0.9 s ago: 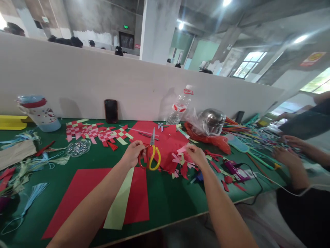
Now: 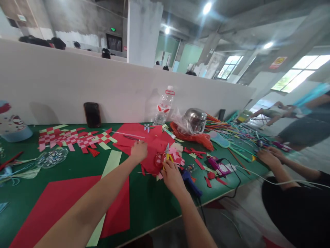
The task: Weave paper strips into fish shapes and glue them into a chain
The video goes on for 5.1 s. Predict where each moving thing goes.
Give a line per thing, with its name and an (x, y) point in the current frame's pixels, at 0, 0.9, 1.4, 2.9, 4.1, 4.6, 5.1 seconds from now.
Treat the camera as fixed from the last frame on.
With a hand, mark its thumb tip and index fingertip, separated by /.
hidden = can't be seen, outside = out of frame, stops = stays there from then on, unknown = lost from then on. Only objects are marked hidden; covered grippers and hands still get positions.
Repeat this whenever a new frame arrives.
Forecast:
long light green paper strip: (107, 180) (107, 180) (107, 180) (112, 209) (114, 212) stops
narrow red paper sheet: (156, 143) (146, 138) (137, 146) (150, 150) stops
small light green paper strip: hidden hidden hidden hidden hidden (164, 125) (160, 132)
left hand: (149, 150)/(147, 146) (126, 131)/(129, 127) (111, 159)/(114, 161) (57, 215)/(73, 204) (70, 216)/(78, 201) (71, 220)/(77, 203) (74, 219)/(79, 204)
right hand: (163, 170)/(162, 162) (162, 167)/(160, 160) (135, 150)/(144, 138) (122, 200)/(118, 195) (158, 131)/(160, 129) (171, 123)/(171, 122) unknown

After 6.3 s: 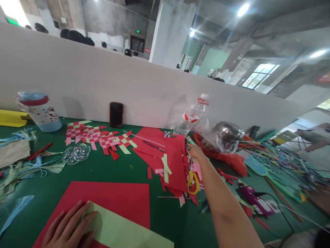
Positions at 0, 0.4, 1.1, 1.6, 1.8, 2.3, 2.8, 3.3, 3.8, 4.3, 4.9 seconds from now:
long light green paper strip: (128, 230) (128, 231) (128, 231) (129, 232) (128, 233) (123, 233) (124, 240) stops
small light green paper strip: (166, 168) (166, 168) (166, 168) (166, 168) (166, 168) (166, 168) (166, 168) (163, 168) (163, 164) (162, 166) (156, 170)
small pointed light green paper strip: hidden hidden (169, 155) (169, 155) (169, 155) (172, 156) (148, 197) (145, 179) (148, 175) (149, 172) (150, 170)
right hand: (185, 147)/(186, 145) (184, 144)/(185, 143) (179, 145)/(178, 144) (171, 159)/(172, 156) (170, 159)/(171, 156) (174, 161)/(176, 155) (154, 192)/(154, 187) (170, 174)/(168, 170) (165, 176)/(166, 178) (165, 171)/(164, 164) (157, 171)/(157, 170)

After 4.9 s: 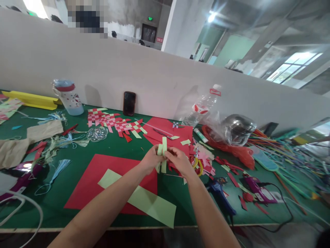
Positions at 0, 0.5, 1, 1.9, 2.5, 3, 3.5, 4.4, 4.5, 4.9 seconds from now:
long light green paper strip: (139, 197) (139, 197) (139, 197) (131, 199) (126, 197) (124, 194) (126, 192) stops
small light green paper strip: (164, 153) (159, 157) (172, 151) stops
small pointed light green paper strip: (159, 153) (155, 156) (181, 158) stops
left hand: (170, 156)/(165, 149) (157, 143)/(160, 146) (130, 171)/(134, 159) (109, 209)/(116, 193) (108, 209)/(112, 203) (93, 203)/(97, 201) (97, 192)/(97, 194) (96, 192)/(95, 197) stops
right hand: (166, 151)/(165, 151) (156, 155)/(156, 157) (181, 142)/(182, 141) (154, 208)/(145, 199) (139, 203)/(135, 199) (150, 196)/(147, 192) (150, 186)/(154, 187) (155, 191)/(158, 193) (154, 189)/(158, 191) (152, 186)/(158, 189)

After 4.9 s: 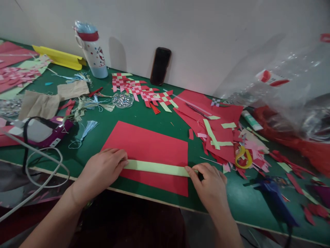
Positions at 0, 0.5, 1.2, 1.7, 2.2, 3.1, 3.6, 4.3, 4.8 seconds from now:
long light green paper strip: (156, 167) (156, 167) (157, 169) (161, 173) (169, 199) (174, 195) (167, 194) (164, 199) (164, 199)
left hand: (125, 159)/(123, 164) (125, 159)/(126, 161) (125, 159)/(125, 162) (126, 161)/(128, 166) (141, 196)/(144, 186) (160, 194)/(155, 205) (162, 192)/(155, 202) (156, 196)/(154, 205) (156, 195)/(152, 204)
right hand: (188, 168)/(191, 172) (188, 166)/(192, 169) (189, 166)/(192, 167) (189, 168)/(191, 166) (202, 179)/(201, 185) (191, 200)/(179, 178) (169, 184)/(165, 181) (189, 175)/(184, 172) (196, 171)/(188, 169)

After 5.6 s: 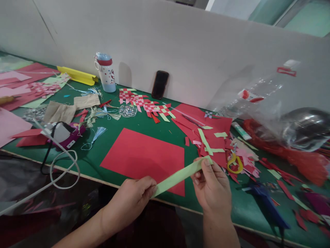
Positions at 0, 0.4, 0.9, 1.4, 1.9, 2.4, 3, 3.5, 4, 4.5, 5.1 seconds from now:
long light green paper strip: (165, 186) (175, 178) (175, 175) (190, 170) (196, 171) (195, 171) (174, 170) (161, 164) (159, 167) (156, 173) (153, 173)
left hand: (154, 187)/(152, 197) (158, 184)/(157, 194) (156, 182)/(157, 191) (154, 189)/(151, 194) (152, 190)/(145, 196) (162, 188)/(156, 199) (142, 167)/(142, 172) (137, 159)/(144, 155) (137, 167)/(143, 164) (149, 166)/(151, 168) (160, 199)/(164, 178)
right hand: (204, 158)/(199, 160) (167, 181)/(165, 180) (171, 173)/(170, 178) (189, 167)/(187, 169) (194, 169)/(194, 170) (180, 174)/(178, 176) (203, 164)/(203, 166) (191, 175)/(183, 172) (194, 180)/(183, 176) (192, 177)/(187, 179) (190, 177)/(185, 178)

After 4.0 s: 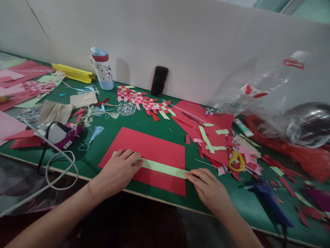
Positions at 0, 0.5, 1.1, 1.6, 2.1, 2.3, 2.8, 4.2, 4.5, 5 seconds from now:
long light green paper strip: (159, 167) (156, 173) (153, 173) (154, 172) (152, 171) (152, 171) (153, 171) (148, 170) (152, 170) (153, 170)
left hand: (136, 167)/(142, 164) (149, 166)/(151, 168) (160, 200)/(164, 178) (159, 204)/(163, 177) (159, 203)/(164, 178) (160, 203)/(164, 176) (149, 195)/(152, 170) (130, 198)/(134, 162) (136, 210)/(142, 171) (136, 207)/(142, 171)
right hand: (195, 179)/(184, 175) (193, 177)/(188, 179) (191, 176)/(186, 177) (194, 177)/(190, 174) (178, 184)/(168, 175) (171, 184)/(162, 174) (169, 184)/(161, 172) (168, 184)/(160, 172) (169, 184)/(160, 172) (158, 183)/(153, 171)

